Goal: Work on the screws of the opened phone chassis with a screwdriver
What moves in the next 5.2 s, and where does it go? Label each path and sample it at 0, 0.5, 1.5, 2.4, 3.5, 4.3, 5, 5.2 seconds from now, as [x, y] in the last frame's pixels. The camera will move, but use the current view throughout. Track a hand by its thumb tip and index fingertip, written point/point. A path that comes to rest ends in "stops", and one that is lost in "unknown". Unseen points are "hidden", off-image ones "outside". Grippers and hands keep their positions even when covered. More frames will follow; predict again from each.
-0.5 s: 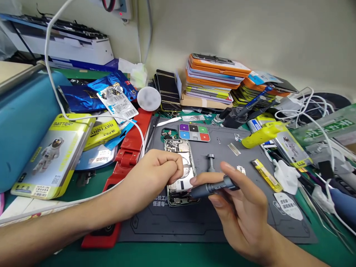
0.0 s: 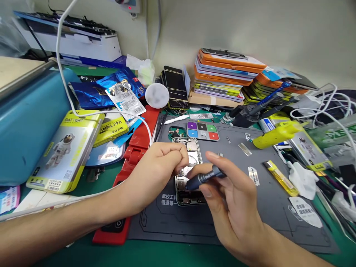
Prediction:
gray precision screwdriver: [202, 178] [200, 190] [198, 199] [196, 195] [237, 186] [201, 197] [195, 201] [202, 194]
left hand: [182, 158]/[174, 170] [184, 160]/[177, 171] [183, 160]/[177, 171] [185, 161]/[185, 174] [191, 132]/[187, 159] [189, 141]/[170, 163] [192, 141]/[172, 163] [196, 138]/[186, 162]
right hand: [193, 213]/[199, 159] [203, 202]/[212, 178] [206, 208]/[201, 184] [200, 214]/[198, 181] [232, 198]/[252, 159] [206, 209]/[208, 179] [215, 216]/[198, 188] [206, 206]/[211, 174]

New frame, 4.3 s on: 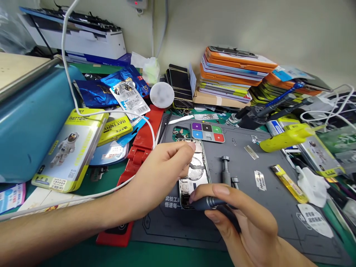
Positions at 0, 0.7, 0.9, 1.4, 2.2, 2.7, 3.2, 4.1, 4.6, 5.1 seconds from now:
gray precision screwdriver: [207, 202] [201, 207] [209, 199] [256, 170] [216, 201] [216, 198] [215, 198] [243, 184] [298, 182] [277, 182]
left hand: [196, 144]/[175, 165] [198, 144]/[177, 166] [203, 141]/[192, 165] [221, 189]/[220, 191] [213, 165]/[219, 163] [212, 160]/[219, 162] [215, 168]/[219, 166] [212, 170]/[214, 176] [216, 182]/[213, 190] [225, 188]/[224, 198]
right hand: [211, 214]/[217, 186] [222, 223]/[206, 195] [211, 212]/[220, 181] [246, 181]/[289, 139] [219, 213]/[218, 196] [222, 223]/[208, 207] [213, 211]/[216, 181] [238, 196]/[255, 159] [288, 189]/[351, 150] [265, 192]/[313, 156]

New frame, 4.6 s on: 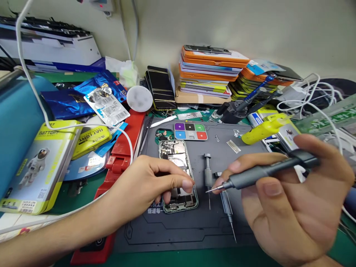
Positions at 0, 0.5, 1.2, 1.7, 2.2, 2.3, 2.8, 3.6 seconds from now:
gray precision screwdriver: [259, 174] [242, 176] [240, 172] [243, 171] [242, 172] [240, 171] [237, 169] [220, 163]
left hand: [193, 182]/[192, 189] [200, 186]/[201, 196] [203, 195]/[205, 199] [202, 190]/[207, 196] [202, 189]/[207, 195] [202, 189]/[207, 196] [202, 190]/[208, 198] [200, 183]/[204, 191]
right hand: [254, 181]/[295, 140] [235, 186]/[266, 148] [248, 178]/[269, 142] [248, 177]/[271, 143] [246, 179]/[273, 145] [246, 178]/[268, 145] [244, 174]/[260, 141] [234, 156]/[229, 134]

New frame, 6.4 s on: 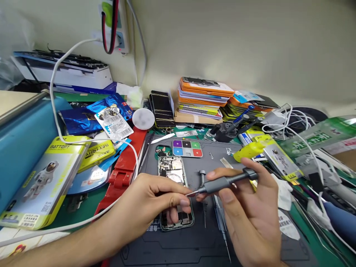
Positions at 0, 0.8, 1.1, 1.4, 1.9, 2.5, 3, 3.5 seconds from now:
gray precision screwdriver: [222, 183] [216, 178] [219, 183] [216, 179] [217, 180] [218, 181] [214, 179] [215, 178]
left hand: [192, 197]/[196, 200] [195, 196]/[197, 208] [195, 194]/[192, 213] [195, 197]/[198, 211] [193, 199]/[200, 208] [195, 203]/[206, 204] [197, 200]/[205, 199] [196, 197]/[205, 204]
right hand: [228, 190]/[246, 159] [222, 182]/[230, 155] [222, 189]/[237, 160] [222, 185]/[231, 157] [222, 184]/[229, 157] [222, 184]/[230, 158] [222, 179]/[224, 155] [221, 178]/[223, 154]

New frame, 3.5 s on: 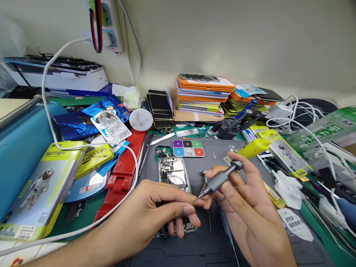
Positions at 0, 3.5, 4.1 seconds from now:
gray precision screwdriver: [219, 180] [247, 186] [230, 181]
left hand: [199, 202]/[209, 208] [191, 193]/[192, 199] [198, 193]/[198, 194]
right hand: [225, 180]/[226, 153] [238, 195]/[267, 158] [230, 191]/[252, 157]

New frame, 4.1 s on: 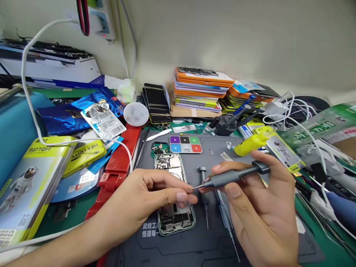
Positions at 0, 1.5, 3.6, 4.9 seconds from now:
gray precision screwdriver: [229, 177] [223, 177] [181, 224] hidden
left hand: [196, 190]/[196, 191] [195, 197]/[195, 199] [173, 162]/[179, 175] [150, 146]/[147, 170]
right hand: [229, 187]/[252, 153] [236, 191]/[234, 148] [208, 248]/[185, 224] [190, 251]/[180, 226]

